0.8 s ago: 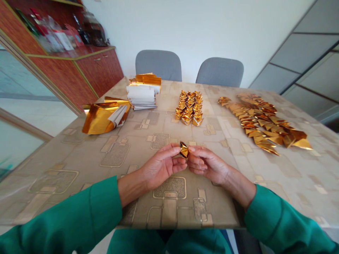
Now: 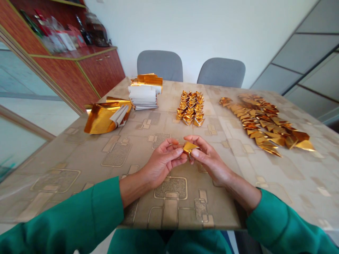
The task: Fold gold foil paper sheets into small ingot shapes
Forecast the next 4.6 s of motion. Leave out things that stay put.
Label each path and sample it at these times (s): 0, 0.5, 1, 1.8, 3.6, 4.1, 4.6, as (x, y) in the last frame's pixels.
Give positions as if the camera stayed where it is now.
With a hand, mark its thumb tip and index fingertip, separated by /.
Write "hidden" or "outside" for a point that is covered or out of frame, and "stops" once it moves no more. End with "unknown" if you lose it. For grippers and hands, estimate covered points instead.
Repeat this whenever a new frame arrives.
small folded gold foil ingot: (190, 148) (184, 144) (177, 128) (177, 118) (180, 117) stops
gold foil sheet with white back: (100, 120) (100, 120) (100, 120) (100, 120) (101, 114) (104, 113) (164, 134)
left hand: (185, 151)/(178, 144) (183, 149)/(178, 145) (168, 140)/(165, 134) (168, 140)/(166, 134) (111, 131)/(110, 130) (96, 117)/(97, 122) (159, 136)/(159, 130)
right hand: (191, 151)/(186, 142) (185, 151)/(187, 143) (179, 131)/(178, 128) (177, 121)/(181, 118) (197, 144)/(202, 151) (196, 145)/(201, 152) (184, 165)/(185, 146)

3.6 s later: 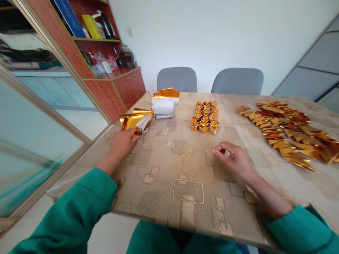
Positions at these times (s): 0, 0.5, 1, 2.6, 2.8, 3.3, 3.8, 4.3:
gold foil sheet with white back: (131, 122) (134, 121) (184, 140) (203, 159) (204, 160) (205, 157) stops
left hand: (137, 137)/(136, 136) (128, 125)/(128, 129) (179, 141)/(179, 136) (188, 164)/(187, 162) (190, 160)/(188, 154) (197, 168)/(200, 158) (204, 189)/(205, 162) (204, 188)/(206, 164)
right hand: (213, 150)/(218, 158) (211, 152)/(217, 158) (201, 169)/(202, 151) (220, 165)/(218, 173) (214, 158)/(215, 163) (210, 155)/(215, 157) (211, 152)/(217, 158) (212, 159)/(209, 154)

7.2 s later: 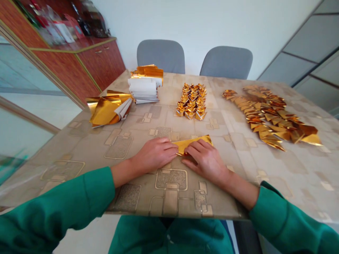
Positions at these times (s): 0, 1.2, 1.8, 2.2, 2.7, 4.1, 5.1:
left hand: (176, 156)/(177, 154) (178, 158)/(177, 159) (176, 153)/(175, 153) (175, 150)/(173, 152) (173, 151)/(169, 152) (166, 158)/(176, 153) (181, 152)/(184, 153)
right hand: (183, 158)/(187, 155) (189, 159)/(186, 158) (190, 155)/(191, 161) (187, 148)/(192, 155) (188, 149)/(192, 153) (190, 153)/(192, 153) (208, 152)/(201, 147)

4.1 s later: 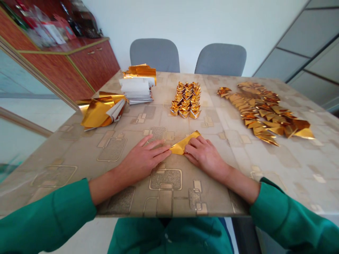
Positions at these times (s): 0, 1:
left hand: (160, 158)/(170, 153) (176, 152)/(179, 152)
right hand: (184, 153)/(187, 153) (202, 150)/(195, 146)

